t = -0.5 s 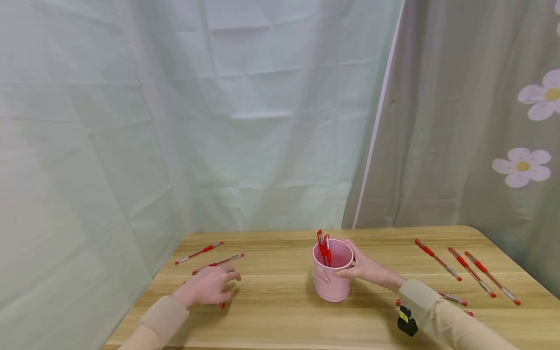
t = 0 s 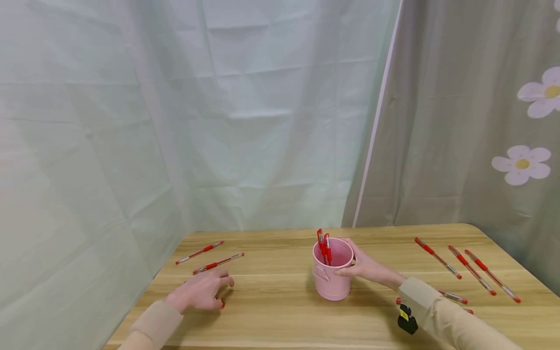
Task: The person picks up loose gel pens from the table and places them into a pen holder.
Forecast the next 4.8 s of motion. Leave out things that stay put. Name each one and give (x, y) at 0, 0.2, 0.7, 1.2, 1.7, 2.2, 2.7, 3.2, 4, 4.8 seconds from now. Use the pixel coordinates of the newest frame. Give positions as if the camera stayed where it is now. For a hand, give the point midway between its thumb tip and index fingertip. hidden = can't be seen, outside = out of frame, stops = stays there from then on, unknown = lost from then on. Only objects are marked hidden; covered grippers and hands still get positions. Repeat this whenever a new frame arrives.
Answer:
red gel pen: (220, 303) (217, 301) (214, 301) (217, 298) (218, 298) (221, 289) (229, 278) (238, 272) (253, 257) (276, 242)
left hand: (216, 296) (214, 299) (208, 301) (205, 297) (207, 298) (209, 290) (211, 281) (220, 275) (239, 262) (262, 247)

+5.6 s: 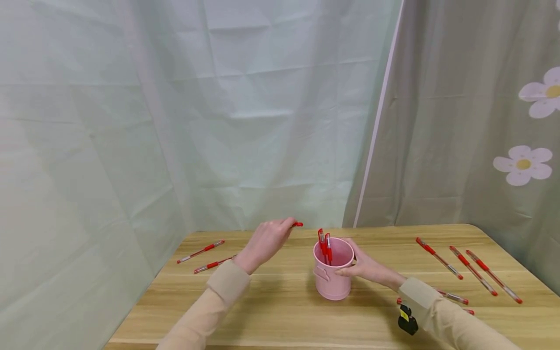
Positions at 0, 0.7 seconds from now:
red gel pen: (297, 225) (292, 208)
left hand: (285, 229) (291, 211)

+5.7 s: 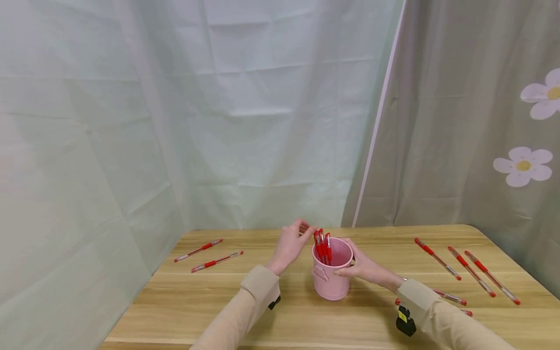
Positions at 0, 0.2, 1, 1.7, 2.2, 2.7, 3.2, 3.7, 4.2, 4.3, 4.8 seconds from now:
left hand: (305, 229) (300, 227) (281, 227) (263, 238) (248, 243) (232, 247) (225, 252) (222, 255) (216, 257) (215, 257) (208, 260)

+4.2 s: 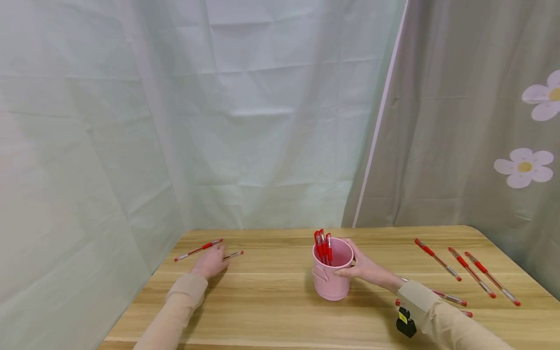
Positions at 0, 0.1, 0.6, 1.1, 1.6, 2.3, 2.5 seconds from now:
red gel pen: (226, 258) (225, 257) (223, 258) (223, 259) (226, 251) (239, 238) (245, 233)
left hand: (216, 256) (215, 256) (208, 260) (209, 264) (218, 254) (230, 242) (237, 237)

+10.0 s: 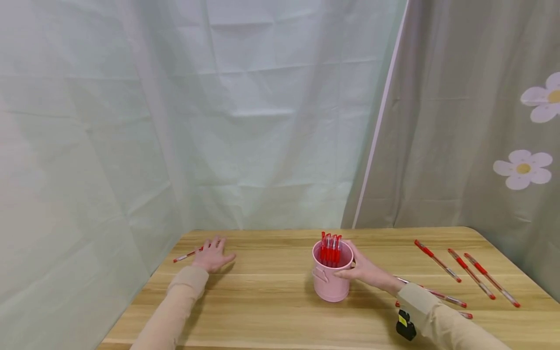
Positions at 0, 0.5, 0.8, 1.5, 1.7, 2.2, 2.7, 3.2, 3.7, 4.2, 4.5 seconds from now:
red gel pen: (194, 252) (194, 252) (194, 252) (194, 252) (216, 244) (219, 245) (216, 249) (215, 244) (218, 241) (225, 231) (233, 232)
left hand: (220, 248) (215, 247) (215, 246) (206, 251) (202, 252) (203, 251) (200, 253) (199, 247) (204, 247) (209, 240) (218, 239)

